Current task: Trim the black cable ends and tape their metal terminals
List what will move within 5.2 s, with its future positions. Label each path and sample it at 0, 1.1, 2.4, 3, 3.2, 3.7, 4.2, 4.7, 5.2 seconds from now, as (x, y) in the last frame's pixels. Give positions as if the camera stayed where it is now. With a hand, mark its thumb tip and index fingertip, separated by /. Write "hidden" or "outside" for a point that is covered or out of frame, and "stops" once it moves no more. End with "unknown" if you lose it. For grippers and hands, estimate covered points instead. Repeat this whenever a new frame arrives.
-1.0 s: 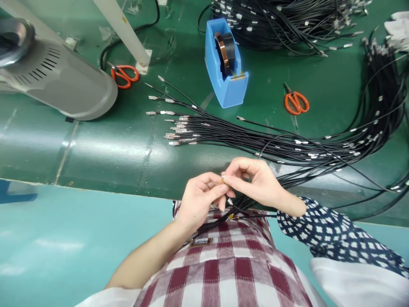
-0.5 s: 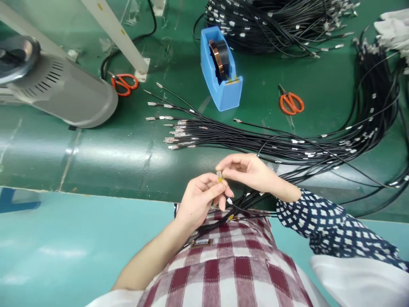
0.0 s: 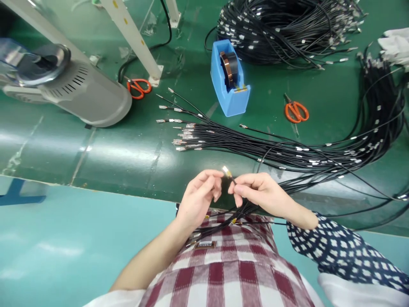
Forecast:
black cable with yellow-taped terminal: (235, 182) (226, 185) (225, 189) (225, 184) (225, 182) (224, 198) (231, 211) hidden hidden
black cable with bare metal terminal: hidden hidden hidden hidden hidden hidden hidden (222, 164) (225, 198)
left hand: (220, 175)/(223, 174) (222, 175)/(223, 177) (215, 177)/(228, 172) (221, 175)/(223, 183) (218, 175)/(218, 186) (214, 190)/(219, 187) (223, 202)/(221, 204) (186, 158)/(190, 152) (221, 170)/(230, 171)
right hand: (230, 187)/(231, 200) (226, 187)/(226, 192) (223, 193)/(231, 209) (225, 188)/(226, 192) (227, 184)/(228, 187) (252, 170)/(244, 168) (245, 147)/(245, 143) (251, 167)/(253, 168) (282, 132)/(278, 131)

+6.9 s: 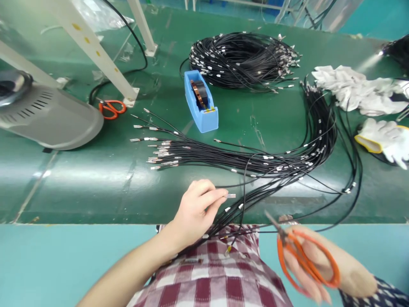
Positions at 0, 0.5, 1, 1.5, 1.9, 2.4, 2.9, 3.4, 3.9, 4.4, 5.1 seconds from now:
orange-handled scissors: (299, 252) (265, 213) (262, 215) (260, 218) (256, 219) (258, 219) (261, 226) (259, 226) (259, 224) (255, 224) (257, 227)
black cable with bare metal terminal: (227, 186) (217, 181) stops
left hand: (222, 195)/(228, 196) (223, 207)/(229, 207) (222, 211)/(230, 209) (220, 214)/(229, 211) (219, 215)/(229, 211) (219, 218)/(228, 214) (219, 222)/(229, 216) (219, 223)/(232, 217) (220, 220)/(228, 217) (220, 220)/(227, 217) (218, 223)/(229, 219)
right hand: (294, 237)/(300, 282) (258, 217)/(275, 216) (255, 212)/(276, 216) (255, 214)/(276, 217) (255, 219)/(274, 216) (260, 219)/(280, 220) (259, 224)/(282, 221) (258, 227)/(279, 219) (258, 226)/(282, 222) (255, 227)/(275, 219) (257, 230)/(277, 221)

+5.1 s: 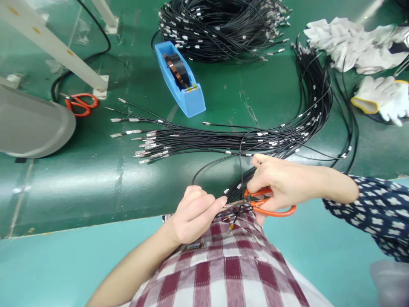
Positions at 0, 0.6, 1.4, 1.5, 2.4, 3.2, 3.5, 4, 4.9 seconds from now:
orange-handled scissors: (256, 203) (253, 205) (258, 206) (257, 206) hidden (243, 167) (251, 178) (248, 183) (250, 186)
black cable with bare metal terminal: (208, 164) (210, 167) (210, 167) (210, 167) (211, 167) (216, 164) (227, 164) stops
left hand: (217, 205)/(227, 200) (218, 208)/(227, 203) (216, 211)/(228, 205) (216, 210)/(229, 204) (218, 203)/(226, 199) (217, 183)/(223, 180) (217, 182)/(222, 184) (218, 185)/(222, 187) (220, 190)/(223, 193)

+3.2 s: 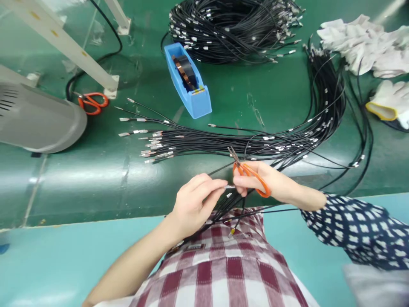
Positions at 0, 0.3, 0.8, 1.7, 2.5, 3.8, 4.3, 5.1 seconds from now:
orange-handled scissors: (248, 173) (255, 184) (252, 189) (253, 193) (254, 195) (255, 197) (254, 199) (252, 198)
black cable with bare metal terminal: (220, 169) (231, 169) (231, 171) (232, 171) (238, 170) (232, 172) stops
left hand: (220, 188)/(227, 185) (220, 186)/(225, 189) (221, 190)/(225, 192) (223, 195)/(226, 198) stops
right hand: (233, 185)/(243, 186) (246, 192)/(263, 184) (247, 188)/(263, 187) (247, 198)/(267, 194) (247, 204)/(265, 193) (247, 201)/(271, 197) (252, 192)/(272, 199) (250, 194)/(271, 198)

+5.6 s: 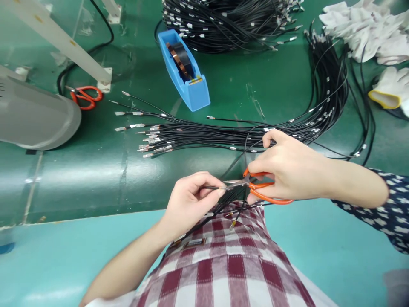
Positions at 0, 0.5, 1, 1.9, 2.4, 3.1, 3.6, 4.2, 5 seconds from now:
orange-handled scissors: (255, 185) (257, 187) (256, 190) (257, 193) (256, 191) (255, 191) (253, 188) (257, 102) (252, 157)
black cable with bare metal terminal: (232, 165) (231, 165) (231, 167) (231, 168) (230, 167) (231, 166) (231, 167) (217, 187) (206, 184)
left hand: (223, 189)/(224, 193) (224, 190)/(225, 193) (224, 190)/(226, 193) (227, 193)/(228, 197) (225, 192)/(228, 196) (224, 191)/(228, 194) (224, 191)/(226, 192) (185, 156)/(196, 158) (214, 181)/(217, 186)
right hand: (247, 189)/(268, 183) (248, 194)/(274, 186) (257, 182)/(274, 190) (253, 188)/(276, 192) (250, 193)/(274, 189) (253, 192)/(274, 191) (253, 181)/(269, 189) (259, 107)/(263, 107) (241, 179)/(257, 168)

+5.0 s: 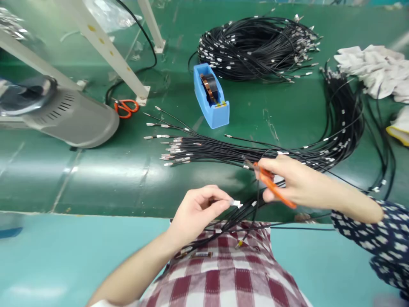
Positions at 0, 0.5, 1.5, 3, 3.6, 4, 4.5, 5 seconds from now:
orange-handled scissors: (268, 182) (280, 204) (275, 213) (272, 223) (273, 230) (270, 226) (273, 232) (270, 229)
black cable with bare metal terminal: (222, 201) (230, 213) (230, 183) stops
left hand: (231, 200)/(232, 204) (230, 216)/(242, 219) (235, 217)/(242, 218) (237, 220)/(241, 224) (238, 220)/(241, 226) stops
right hand: (257, 202)/(273, 192) (266, 212)/(291, 212) (270, 212)/(288, 214) (269, 215)/(290, 221) (269, 217)/(291, 225) (269, 218)/(291, 225) (271, 222)/(292, 231) (271, 222)/(290, 230)

